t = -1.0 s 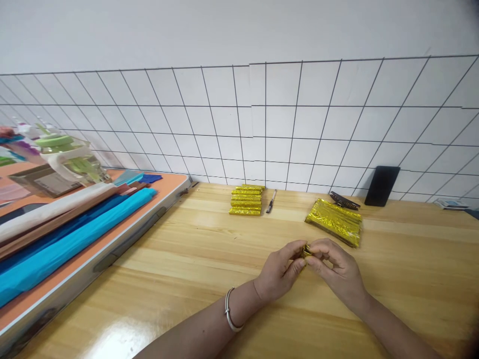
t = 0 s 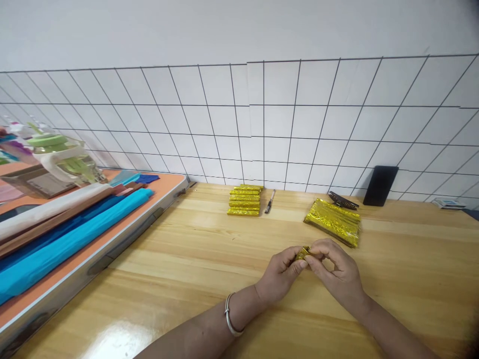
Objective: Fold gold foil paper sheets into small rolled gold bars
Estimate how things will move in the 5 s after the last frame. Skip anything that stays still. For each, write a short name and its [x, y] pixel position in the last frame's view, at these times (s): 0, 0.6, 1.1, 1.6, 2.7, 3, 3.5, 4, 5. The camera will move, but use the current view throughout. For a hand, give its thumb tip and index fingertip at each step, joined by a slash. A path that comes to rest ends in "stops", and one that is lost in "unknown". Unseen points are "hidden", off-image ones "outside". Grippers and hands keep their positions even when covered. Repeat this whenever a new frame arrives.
rolled gold foil bar: [302, 255] [300, 260] [303, 262] [303, 259] [313, 271] [312, 269] [297, 251] stops
left hand: [308, 263]/[315, 260] [314, 273]/[309, 267] [312, 278]/[312, 267] [311, 271]/[312, 269] [306, 278]/[308, 278] [306, 277]/[307, 277] [305, 263]/[302, 260] [301, 272]/[302, 253] [298, 253]/[297, 249]
right hand: [312, 258]/[313, 259] [307, 262]/[306, 249] [304, 268]/[298, 255] [302, 265]/[298, 256] [330, 268]/[324, 274] [327, 266]/[323, 274] [298, 261]/[296, 249] [302, 256]/[299, 248] [297, 259]/[291, 253]

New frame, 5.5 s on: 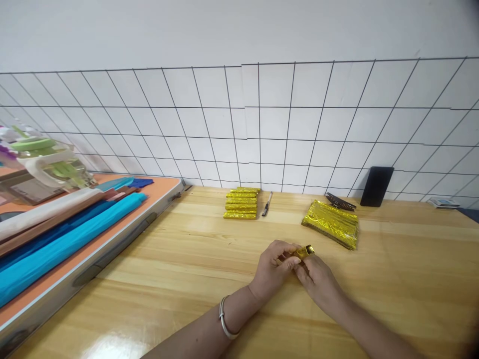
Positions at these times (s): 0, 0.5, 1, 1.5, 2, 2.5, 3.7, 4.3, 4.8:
rolled gold foil bar: [300, 254] [295, 252] [296, 252] [297, 250] [297, 249] [279, 233] [297, 247] [295, 251] [289, 244]
left hand: [299, 260]/[300, 253] [296, 260]/[296, 255] [296, 262]/[296, 255] [296, 261]/[298, 252] [297, 261]/[297, 253] [282, 244]/[282, 236] [296, 264]/[300, 259] [296, 261]/[298, 254] [289, 254]/[292, 249]
right hand: [296, 263]/[290, 258] [295, 264]/[291, 262] [296, 264]/[292, 263] [296, 263]/[293, 258] [298, 263]/[299, 263] [296, 264]/[292, 256] [298, 260]/[304, 261] [299, 261]/[302, 264] [303, 260]/[302, 265]

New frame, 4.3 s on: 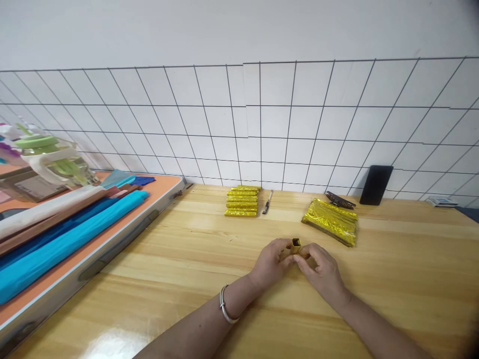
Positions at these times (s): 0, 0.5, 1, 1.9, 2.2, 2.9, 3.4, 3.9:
rolled gold foil bar: [296, 247] [289, 240] [286, 234] [292, 240] [290, 243] [292, 247] [283, 239] [285, 237]
left hand: [296, 257]/[298, 250] [289, 250]/[292, 246] [285, 249]/[289, 245] [297, 253]/[296, 246] [298, 254]/[295, 241] [296, 255]/[299, 241] [289, 246]/[288, 231] [289, 251]/[288, 238]

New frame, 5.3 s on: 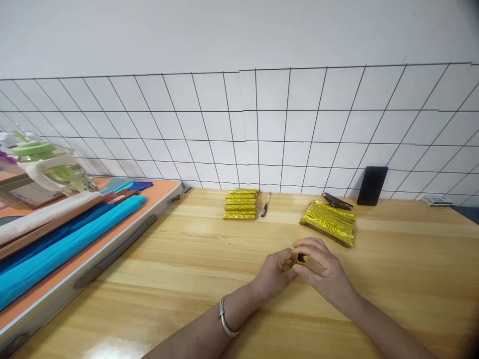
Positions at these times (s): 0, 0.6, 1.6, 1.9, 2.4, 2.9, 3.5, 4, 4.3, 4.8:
rolled gold foil bar: [299, 258] [294, 238] [288, 252] [290, 252] [289, 251] [293, 251] [292, 254] stops
left hand: [303, 272]/[304, 262] [282, 242]/[279, 231] [294, 255]/[289, 244] [297, 258]/[291, 250] [299, 264]/[293, 256] [302, 263]/[297, 256] [300, 261]/[297, 253] [298, 260]/[296, 254] [299, 262]/[297, 253] [301, 264]/[298, 257]
right hand: [298, 265]/[294, 254] [308, 247]/[307, 240] [296, 268]/[290, 260] [295, 270]/[289, 261] [294, 272]/[287, 259] [292, 270]/[289, 261] [293, 268]/[290, 262] [292, 270]/[287, 258] stops

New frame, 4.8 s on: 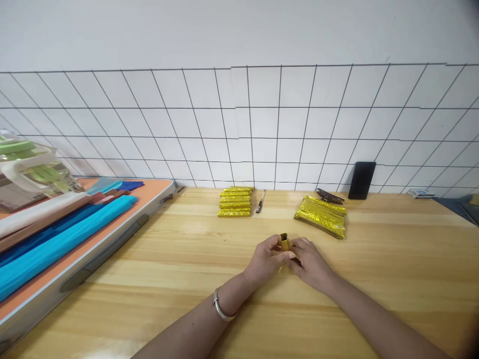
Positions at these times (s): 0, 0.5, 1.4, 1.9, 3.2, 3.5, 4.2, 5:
rolled gold foil bar: [287, 247] [266, 225] [225, 209] [226, 203] [237, 205] stops
left hand: [295, 254]/[293, 248] [273, 231]/[271, 225] [233, 213]/[230, 210] [228, 210]/[226, 208] [227, 210]/[226, 206] [221, 211]/[222, 205] [224, 200]/[216, 191] [280, 242]/[285, 233]
right hand: [289, 259]/[281, 250] [288, 260]/[283, 247] [288, 259]/[282, 247] [288, 259]/[282, 247] [288, 259]/[282, 248] [288, 259]/[281, 248] [288, 260]/[282, 250] [323, 225]/[316, 216]

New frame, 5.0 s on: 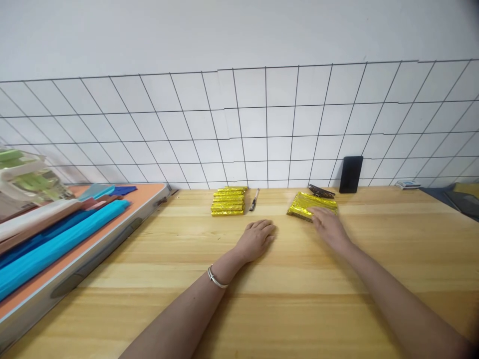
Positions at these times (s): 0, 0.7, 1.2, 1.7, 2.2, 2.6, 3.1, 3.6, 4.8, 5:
gold foil sheet with tan paper back: [310, 205] [313, 208] [314, 207] [299, 203] [281, 261] [284, 260] [295, 266] [305, 272] [280, 239] [286, 235]
left hand: [273, 237]/[278, 228] [274, 237]/[277, 229] [273, 238]/[278, 230] [265, 223]/[264, 210] [268, 230]/[269, 216] [272, 241]/[273, 221] [288, 263]/[298, 251] [298, 282]/[302, 250] [286, 252]/[285, 227] [283, 249]/[285, 229]
right hand: [314, 218]/[307, 210] [320, 220]/[320, 218] [326, 215]/[327, 217] [316, 211]/[315, 213] [304, 220]/[293, 229] [291, 240]/[287, 228] [293, 237]/[287, 228] [294, 239]/[291, 235] [265, 236]/[264, 219] [261, 244]/[258, 227]

